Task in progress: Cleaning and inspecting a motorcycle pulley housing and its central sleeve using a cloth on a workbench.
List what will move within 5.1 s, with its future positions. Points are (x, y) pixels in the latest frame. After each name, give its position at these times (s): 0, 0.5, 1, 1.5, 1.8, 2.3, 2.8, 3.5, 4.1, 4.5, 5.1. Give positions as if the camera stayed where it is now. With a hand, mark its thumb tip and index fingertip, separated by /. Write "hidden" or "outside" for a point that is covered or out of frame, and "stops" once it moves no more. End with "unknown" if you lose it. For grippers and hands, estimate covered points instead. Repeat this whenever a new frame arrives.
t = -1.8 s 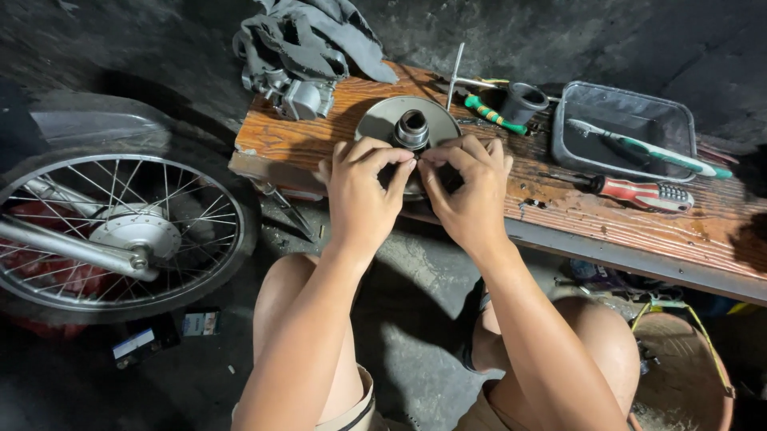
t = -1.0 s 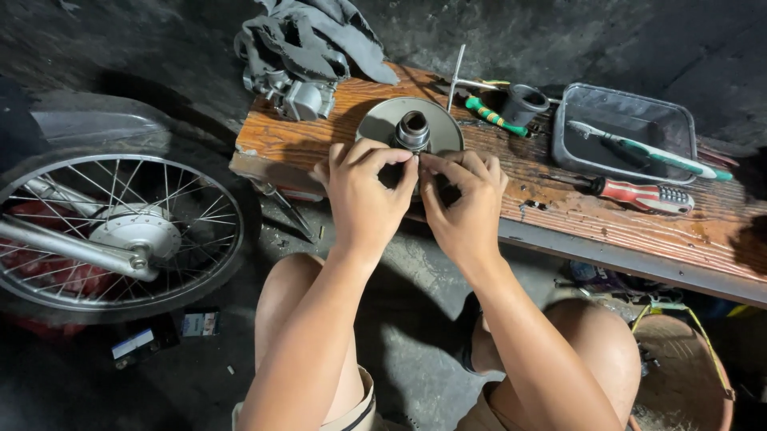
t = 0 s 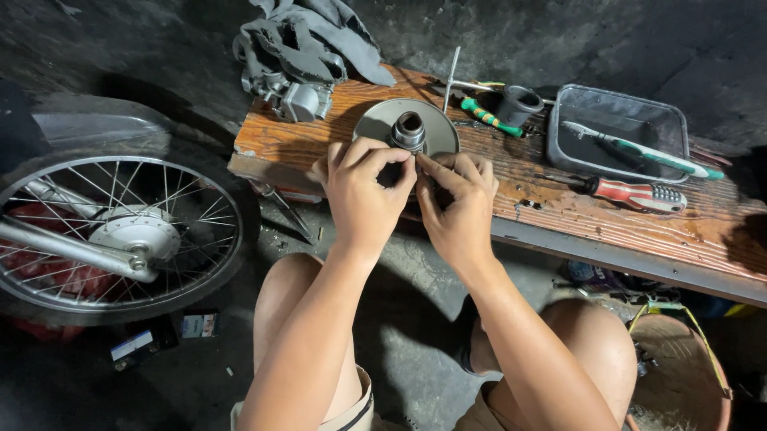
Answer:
left hand: (405, 159)/(406, 161) (410, 159)/(400, 107) (400, 157)/(403, 113) (419, 130)/(414, 109) (417, 133)/(412, 110) (419, 128)/(414, 114) (418, 128)/(413, 115) (415, 207)/(424, 112) (406, 199)/(422, 108) (422, 203)/(425, 111) (428, 129)/(426, 116)
right hand: (425, 180)/(415, 159) (425, 176)/(416, 156) (417, 168)/(416, 158) (417, 159)/(420, 161) (419, 160)/(422, 163) (418, 158)/(420, 157) (416, 158)/(422, 163) (438, 159)/(441, 151) (418, 166)/(426, 159) (432, 156)/(436, 149) (443, 161)/(448, 156)

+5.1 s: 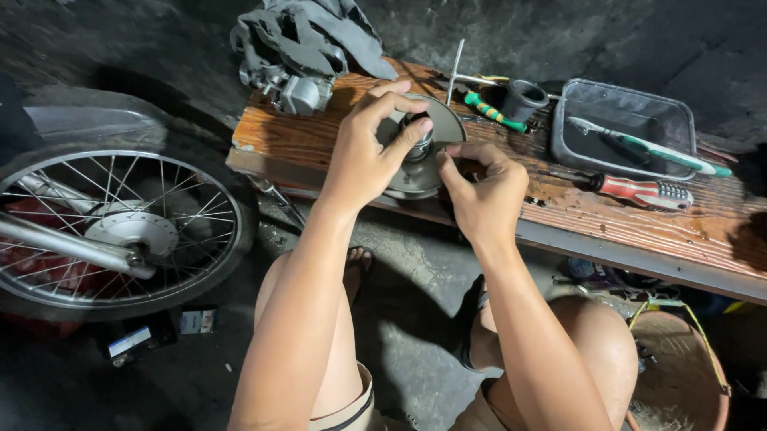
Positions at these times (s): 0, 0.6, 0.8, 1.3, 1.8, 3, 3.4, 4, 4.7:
left hand: (431, 123)/(429, 109) (431, 123)/(427, 109) (431, 120)/(428, 109) (432, 121)/(429, 108) (433, 123)/(432, 107) (424, 153)/(433, 103) (423, 158)/(435, 105) (423, 154)/(433, 102) (447, 139)/(434, 111)
right hand: (446, 156)/(451, 151) (427, 158)/(434, 155) (424, 156)/(429, 153) (423, 153)/(427, 153) (424, 155)/(430, 155) (458, 159)/(465, 140) (457, 162)/(463, 141) (457, 157)/(465, 138) (551, 159)/(541, 151)

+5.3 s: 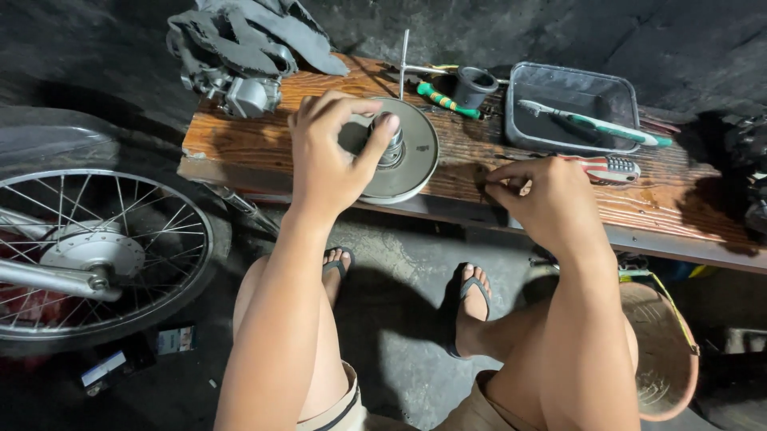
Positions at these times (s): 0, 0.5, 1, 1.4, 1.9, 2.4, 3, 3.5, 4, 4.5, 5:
small metal guide pin: hidden (488, 176) (400, 156) (393, 164) (391, 161) (387, 159) (388, 160) hidden hidden hidden hidden
left hand: (402, 123)/(381, 115) (388, 140)/(393, 107) (389, 158)/(386, 141) (389, 168)/(384, 162) (387, 166)/(381, 164) (384, 164)/(376, 165) (384, 166)/(377, 167) (382, 160)/(378, 162) (384, 159)/(380, 165) (383, 158)/(373, 97) (385, 156)/(383, 107)
right hand: (499, 191)/(493, 181) (472, 185)/(470, 177) (405, 166)/(405, 158) (400, 158)/(400, 157) (404, 161)/(404, 154) (395, 170)/(392, 163) (399, 171)/(391, 163) (397, 173)/(390, 160) (397, 172)/(393, 162) (397, 173)/(390, 159) (419, 169)/(414, 148)

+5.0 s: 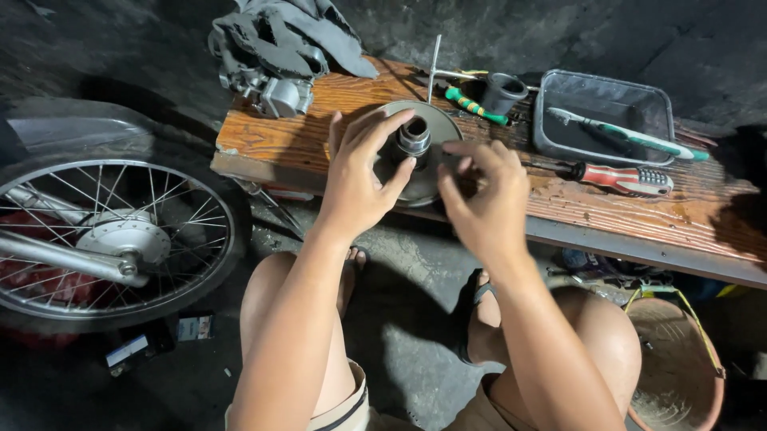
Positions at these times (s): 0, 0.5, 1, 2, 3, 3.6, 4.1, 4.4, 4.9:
small metal guide pin: hidden hidden hidden (432, 164) (413, 164) (414, 161) (414, 160) (413, 160) hidden
left hand: (411, 159)/(412, 110) (426, 148)/(419, 115) (439, 144)/(405, 133) (427, 159)/(415, 141) (407, 169)/(406, 164) stops
right hand: (445, 173)/(441, 153) (550, 183)/(547, 181) (532, 198)/(529, 192) (434, 170)/(436, 168) (432, 192)/(422, 171) stops

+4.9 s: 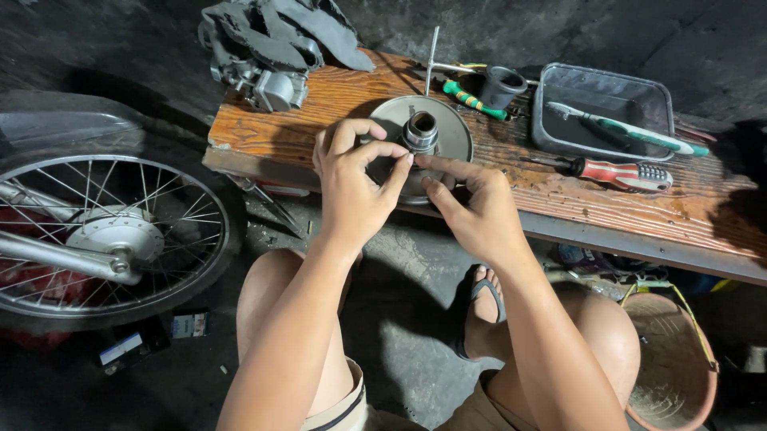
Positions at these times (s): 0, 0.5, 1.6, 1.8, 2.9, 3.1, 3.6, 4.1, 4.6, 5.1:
dark flanged sleeve: (502, 87) (502, 87) (506, 88) (500, 89) (268, 110) (274, 109) (331, 105) (391, 101) (407, 141) (371, 123)
dark grey wiping cloth: (258, 36) (258, 36) (258, 36) (258, 36) (258, 36) (265, 25) (290, 93) (359, 167) (452, 135) (434, 159)
left hand: (408, 158)/(402, 159) (409, 151)/(402, 95) (408, 119)/(386, 94) (394, 108)/(391, 99) (219, 110)/(244, 60) (225, 109)/(250, 61) (265, 112)/(287, 67) (376, 133)/(379, 95) (396, 141)/(409, 101) (345, 126)/(354, 88)
right hand: (430, 183)/(420, 160) (438, 174)/(429, 156) (509, 103)/(511, 80) (505, 100)/(505, 84) (268, 52)/outside (282, 35)/(271, 9) (354, 75)/(330, 58) (393, 168)/(408, 181) (475, 136)/(493, 106) (452, 167)/(439, 149)

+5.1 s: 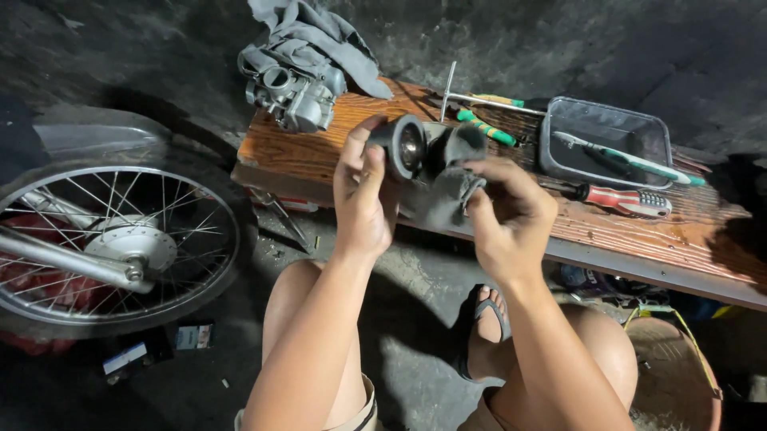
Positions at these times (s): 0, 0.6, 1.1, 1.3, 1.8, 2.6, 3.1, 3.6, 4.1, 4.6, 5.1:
dark flanged sleeve: (398, 147) (413, 153) (428, 166) (438, 172) (445, 171) (459, 166) (459, 177) (480, 191) (465, 173) (428, 152) (441, 169)
dark grey wiping cloth: (453, 182) (434, 183) (429, 221) (442, 220) (452, 223) (458, 221) (484, 227) (488, 211) (493, 217) (526, 169) (483, 172)
left hand: (374, 149)/(383, 116) (419, 162)/(417, 123) (435, 168)/(425, 129) (447, 184)/(436, 136) (458, 196)/(443, 141) (462, 194)/(439, 140) (435, 187)/(450, 136) (475, 213)/(471, 158) (446, 188)/(445, 152) (436, 174)/(410, 140) (471, 191)/(444, 149)
right hand: (471, 190)/(460, 173) (446, 197)/(455, 143) (452, 199)/(429, 172) (455, 207)/(444, 176) (453, 210)/(452, 180) (460, 195)/(459, 175) (486, 198)/(462, 188) (492, 177)/(486, 185) (498, 185)/(507, 141) (533, 149)/(538, 133) (499, 177)/(485, 156)

